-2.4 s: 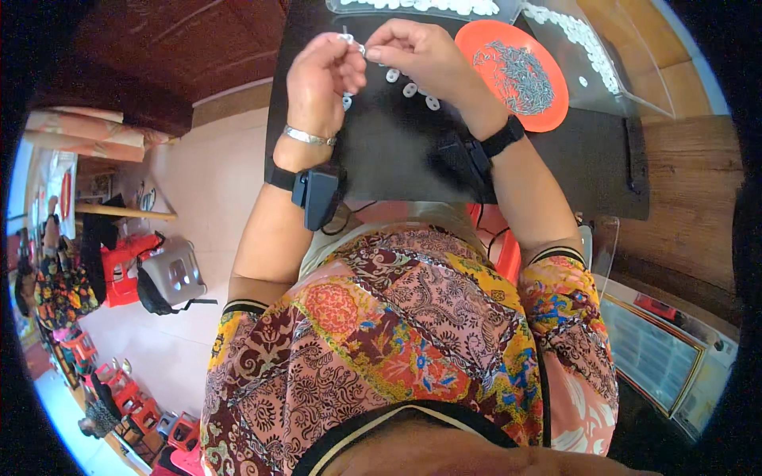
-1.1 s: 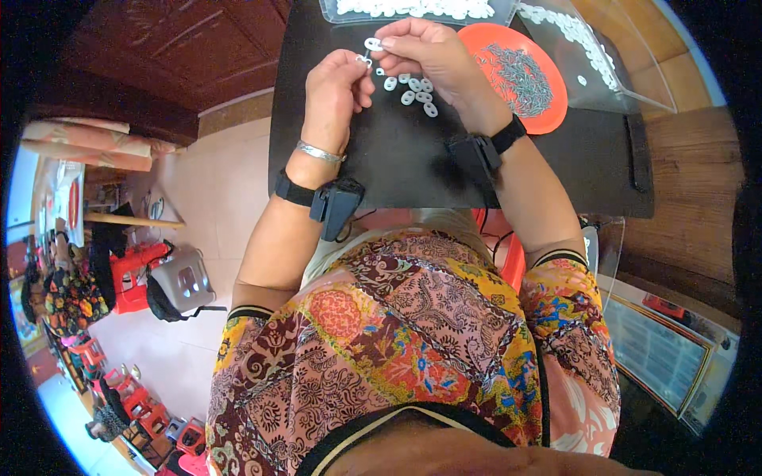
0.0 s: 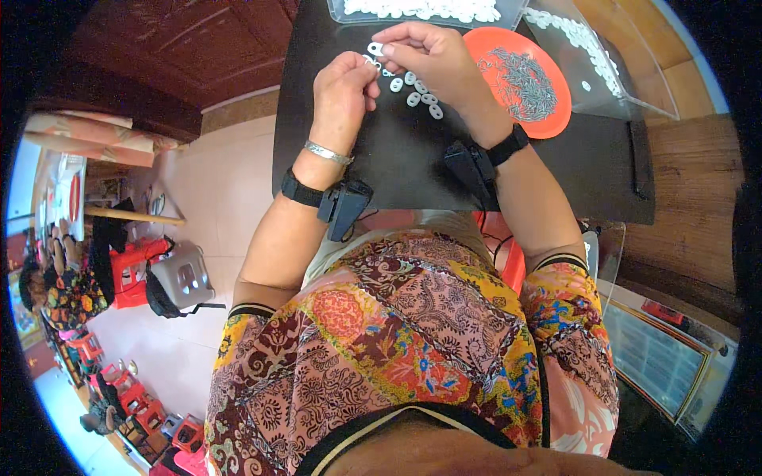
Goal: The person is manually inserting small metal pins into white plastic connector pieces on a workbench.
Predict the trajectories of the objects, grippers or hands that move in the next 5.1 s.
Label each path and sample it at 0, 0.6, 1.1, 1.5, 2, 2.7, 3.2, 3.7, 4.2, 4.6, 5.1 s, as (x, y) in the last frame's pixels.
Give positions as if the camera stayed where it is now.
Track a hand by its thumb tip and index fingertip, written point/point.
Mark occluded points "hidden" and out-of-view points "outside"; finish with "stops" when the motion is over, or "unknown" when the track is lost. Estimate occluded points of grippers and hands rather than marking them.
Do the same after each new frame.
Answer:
white oval connector shell: (376, 49) (369, 54) (373, 57) (372, 55) (370, 57) (371, 64) (370, 61) (363, 51) (369, 51) (336, 46) (348, 48)
left hand: (370, 65)/(376, 76) (368, 65)/(373, 78) (361, 58)/(376, 69) (359, 54)/(376, 63) (351, 52)/(374, 60) (354, 55)/(374, 68) (350, 51)/(373, 63) (348, 50)/(365, 63) (355, 50)/(373, 67) (320, 44)/(338, 58) (335, 46)/(357, 60)
right hand: (386, 50)/(376, 41) (378, 57)/(370, 48) (376, 74)/(369, 51) (372, 72)/(368, 47) (377, 66)/(366, 48) (372, 69)/(366, 56) (368, 69)/(362, 51) (366, 64)/(377, 66) (366, 66)/(377, 77) (360, 74)/(369, 84) (371, 66)/(378, 77)

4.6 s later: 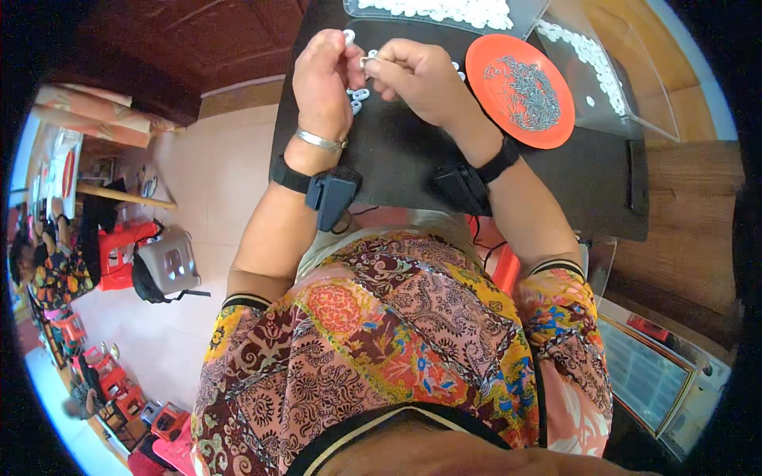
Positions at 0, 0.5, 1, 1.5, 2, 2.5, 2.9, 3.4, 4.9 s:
white plastic connector insert: (370, 56) (375, 55) (395, 68) stops
white oval connector shell: (348, 37) (360, 40) (364, 40) (367, 41) (400, 56) (349, 34) (336, 35) (359, 50) (360, 44)
orange plate of metal pins: (519, 90) (519, 90) (519, 90) (519, 90) (519, 90) (519, 90) (520, 90) (509, 103) (525, 94)
left hand: (331, 34)/(349, 50) (347, 37)/(367, 53) (354, 39)/(371, 54) (354, 41)/(370, 57) (389, 47)/(396, 67) (341, 34)/(355, 45) (328, 31)/(343, 43) (351, 47)/(364, 58) (348, 41)/(359, 59)
right hand: (368, 67)/(376, 78) (381, 60)/(387, 72) (401, 86)/(416, 89) (396, 66)/(406, 68) (416, 53)/(402, 46) (562, 75)/(562, 70) (567, 112)/(575, 105) (556, 130)/(559, 113) (534, 54)/(531, 51)

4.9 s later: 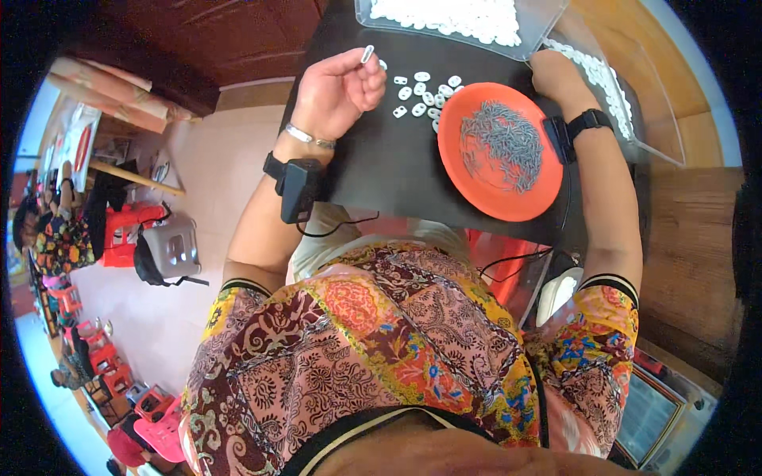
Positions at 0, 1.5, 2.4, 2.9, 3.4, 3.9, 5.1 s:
white oval connector shell: (367, 55) (366, 100) (385, 91) (387, 91) (390, 76) (403, 69) (389, 50)
thin wooden toothpick: hidden (444, 170) (410, 73) (411, 71) (419, 67) (424, 60) (421, 46)
left hand: (356, 51)/(365, 70) (355, 92)/(365, 113) (372, 86)/(382, 107) (372, 84)/(383, 103) (379, 72)/(389, 91) (394, 66)/(399, 83) (380, 48)/(390, 61)
right hand: (542, 74)/(540, 71) (444, 197)/(447, 196) (411, 74)/(406, 75) (405, 76)/(400, 80) (415, 69)/(413, 67) (416, 58)/(408, 71) (416, 53)/(419, 63)

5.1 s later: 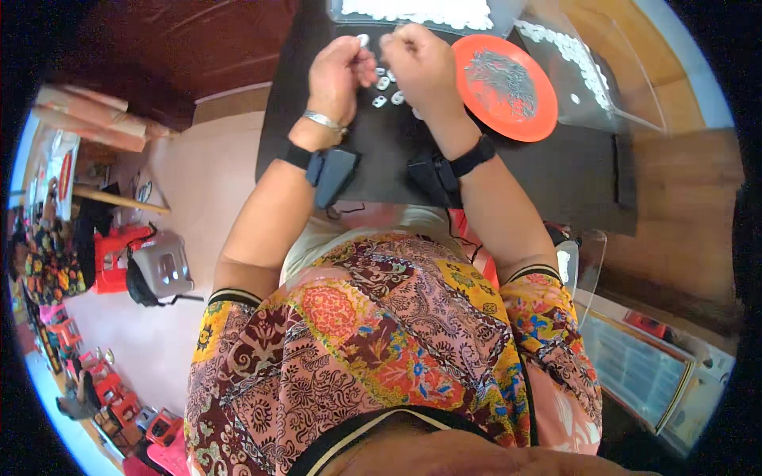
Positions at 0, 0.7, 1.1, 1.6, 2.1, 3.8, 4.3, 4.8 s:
white oval connector shell: (362, 40) (356, 36) (371, 42) (370, 38) (369, 43) (350, 42) (353, 58) hidden
thin wooden toothpick: (394, 33) (569, 146) (565, 124) (557, 131) stops
left hand: (352, 40)/(363, 52) (343, 35)/(355, 47) (360, 40)/(372, 56) (360, 38)/(373, 53) (361, 39)/(373, 54) (345, 41)/(350, 58) (352, 55)/(345, 64) (337, 37)/(339, 56)
right hand: (389, 40)/(393, 50) (572, 150)/(577, 149) (570, 129)/(573, 126) (380, 58)/(386, 43) (380, 49)/(387, 49) (378, 71)/(387, 69) (384, 94)/(384, 93) (383, 101)/(383, 96)

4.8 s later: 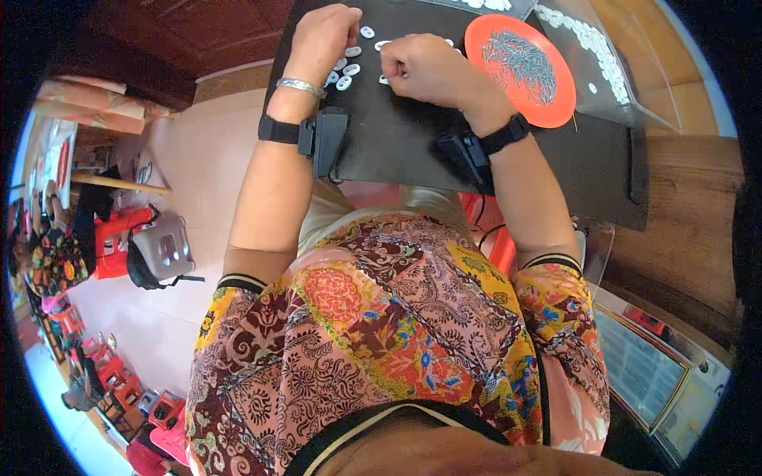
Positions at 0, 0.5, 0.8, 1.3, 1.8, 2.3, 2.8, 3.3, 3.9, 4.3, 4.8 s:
white plastic connector insert: (382, 45) (400, 27) (398, 32) (390, 22) (395, 27) (396, 26) (387, 22) (389, 27) outside outside (370, 14)
white oval connector shell: hidden hidden hidden hidden hidden hidden hidden hidden (384, 48) (386, 48) (386, 25)
small metal pin: hidden hidden hidden hidden (401, 26) (397, 21) (394, 17) (393, 23) outside outside (374, 7)
left hand: (349, 11)/(351, 31) (396, 33)/(401, 47) (399, 35)/(402, 50) (389, 24)/(399, 40) (396, 32)/(397, 48) (400, 36)/(399, 54) (386, 24)/(394, 39) (395, 32)/(398, 47) outside/(339, 9) (330, 1)/(348, 12) (360, 14)/(372, 28)
right hand: (396, 79)/(396, 74) (406, 33)/(412, 28) (405, 39)/(407, 34) (423, 10)/(416, 12) (408, 22)/(411, 31) (402, 25)/(411, 33) (419, 13)/(411, 16) (401, 27)/(398, 29) (393, 53)/(387, 42) (393, 46)/(385, 35) (397, 27)/(388, 20)

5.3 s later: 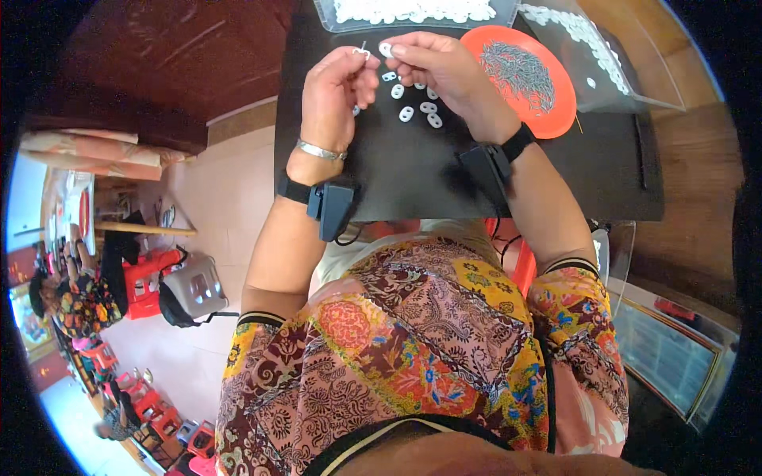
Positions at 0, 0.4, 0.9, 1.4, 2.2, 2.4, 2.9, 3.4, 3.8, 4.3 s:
white plastic connector insert: (361, 51) (372, 59) (372, 57) (369, 55) (383, 65) stops
small metal pin: (363, 44) (376, 52) (376, 50) (371, 47) (386, 59) stops
left hand: (356, 54)/(373, 64) (368, 61)/(382, 73) (373, 61)/(386, 72) (361, 56)/(373, 68) (379, 66)/(392, 81) (380, 67)/(391, 81) stops
right hand: (397, 50)/(384, 47) (404, 47)/(389, 43) (402, 44)/(389, 30) (392, 58)/(380, 50) (402, 49)/(395, 43) (400, 49)/(394, 42) (398, 52)/(391, 46) (397, 50)/(393, 48) (410, 48)/(399, 45) (405, 52)/(393, 49)

